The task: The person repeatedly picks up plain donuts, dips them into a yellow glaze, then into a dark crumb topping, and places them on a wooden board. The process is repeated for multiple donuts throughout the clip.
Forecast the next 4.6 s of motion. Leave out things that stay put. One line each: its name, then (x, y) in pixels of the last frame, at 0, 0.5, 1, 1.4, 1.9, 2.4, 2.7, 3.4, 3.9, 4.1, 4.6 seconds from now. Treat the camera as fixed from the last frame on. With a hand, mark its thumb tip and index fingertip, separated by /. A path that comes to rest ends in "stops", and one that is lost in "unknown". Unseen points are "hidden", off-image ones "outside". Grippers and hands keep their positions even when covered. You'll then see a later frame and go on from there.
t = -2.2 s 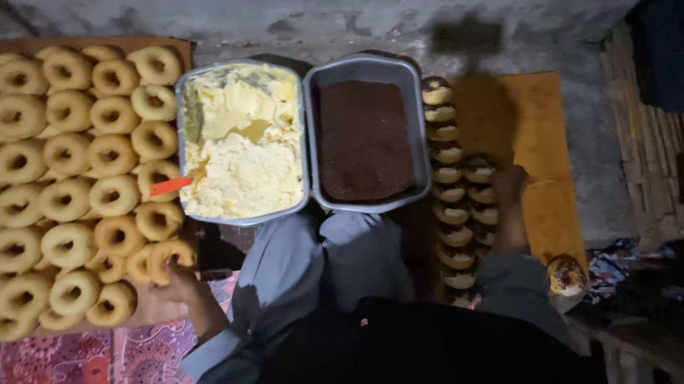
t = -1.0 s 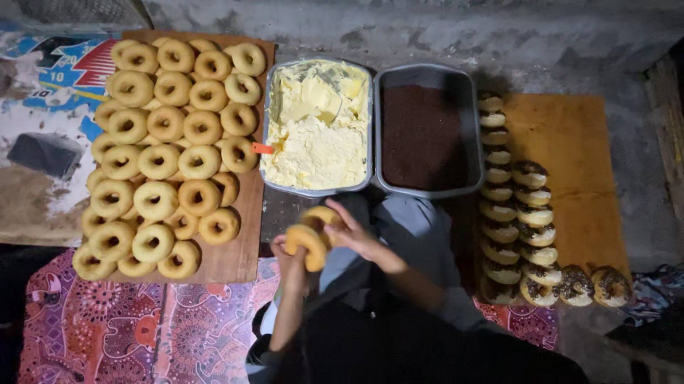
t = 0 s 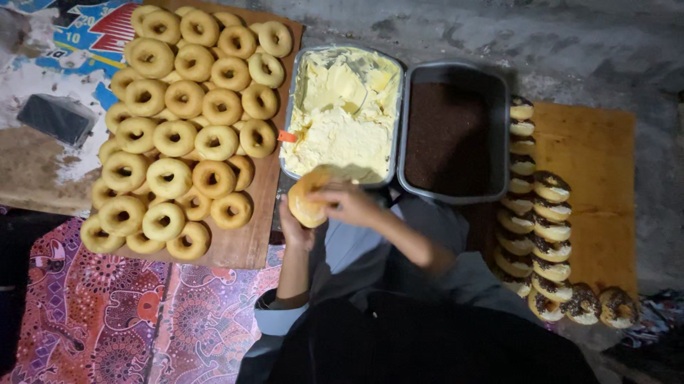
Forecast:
golden ring donut: (303, 210) (311, 208) (330, 205) (353, 203) (366, 214) (368, 215) (375, 216) (423, 232) (445, 168) (463, 172) (588, 159)
golden ring donut: (312, 192) (335, 196) (345, 204) (376, 197) (443, 168) (556, 178) (565, 167) (556, 174) stops
left hand: (282, 199)/(303, 187) (296, 205)/(311, 188) (311, 201)/(331, 189) (332, 193)/(354, 184) (338, 209)/(356, 204) (337, 210)/(356, 205) (341, 211)/(359, 206) (399, 212)/(408, 212) (369, 208)/(379, 207) (368, 208)/(379, 207) (255, 212)/(261, 214)
right hand: (327, 208)/(314, 194) (336, 218)/(324, 206) (356, 226)/(347, 209) (384, 225)/(374, 199) (441, 182)/(437, 168) (575, 183)/(573, 176) (578, 168)/(590, 162) (435, 218)/(416, 210) (439, 185)/(436, 173) (465, 172)/(460, 164) (605, 167)/(607, 163)

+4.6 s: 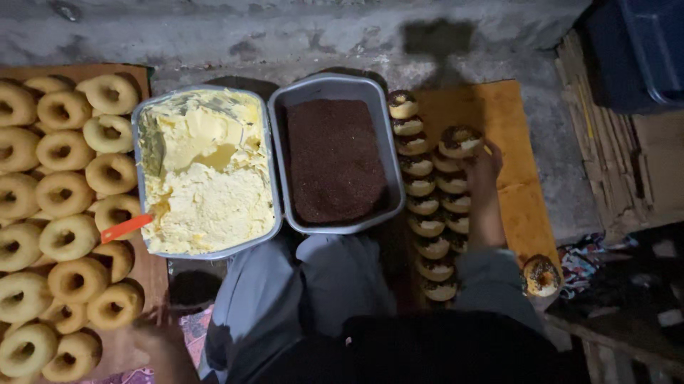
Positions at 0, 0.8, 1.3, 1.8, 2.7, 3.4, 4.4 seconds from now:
golden ring donut: (461, 142) (432, 145) stops
golden-brown ring donut: (114, 306) (105, 314) (92, 309) (78, 292) (203, 264) (204, 268) (237, 267)
orange-brown ring donut: (78, 281) (78, 281) (78, 281) (85, 278) (210, 198) (172, 280) (209, 313)
left hand: (130, 307)/(141, 303) (85, 319)/(57, 333) (67, 315)/(67, 336) (57, 286)/(58, 280) (149, 283)/(179, 263) (158, 285)/(184, 261) (196, 282)/(226, 260)
right hand: (480, 143)/(482, 136) (433, 161)/(439, 155) (431, 231)/(437, 227) (356, 243)/(357, 236) (215, 214)/(194, 207) (203, 289)/(180, 276) (241, 319)/(225, 302)

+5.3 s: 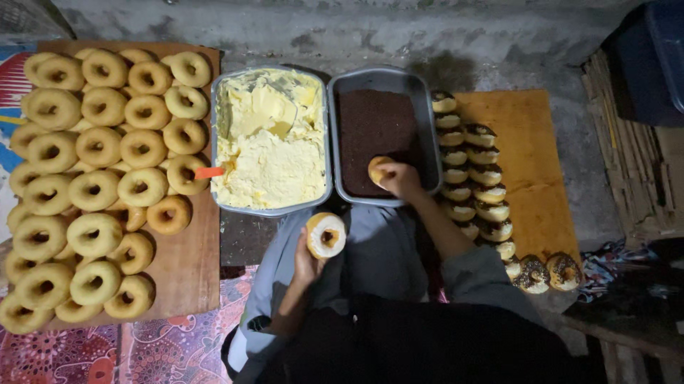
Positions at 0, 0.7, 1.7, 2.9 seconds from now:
golden-brown ring donut: (325, 236) (321, 239) (371, 245) (485, 143)
orange-brown ring donut: (382, 171) (508, 139) (488, 109) (488, 109)
left hand: (302, 229)/(324, 221) (296, 233)/(315, 227) (353, 226)/(368, 224) (326, 223)/(342, 220)
right hand: (382, 181)/(376, 169) (529, 152)/(520, 143) (395, 214)/(378, 216) (512, 142)/(504, 141)

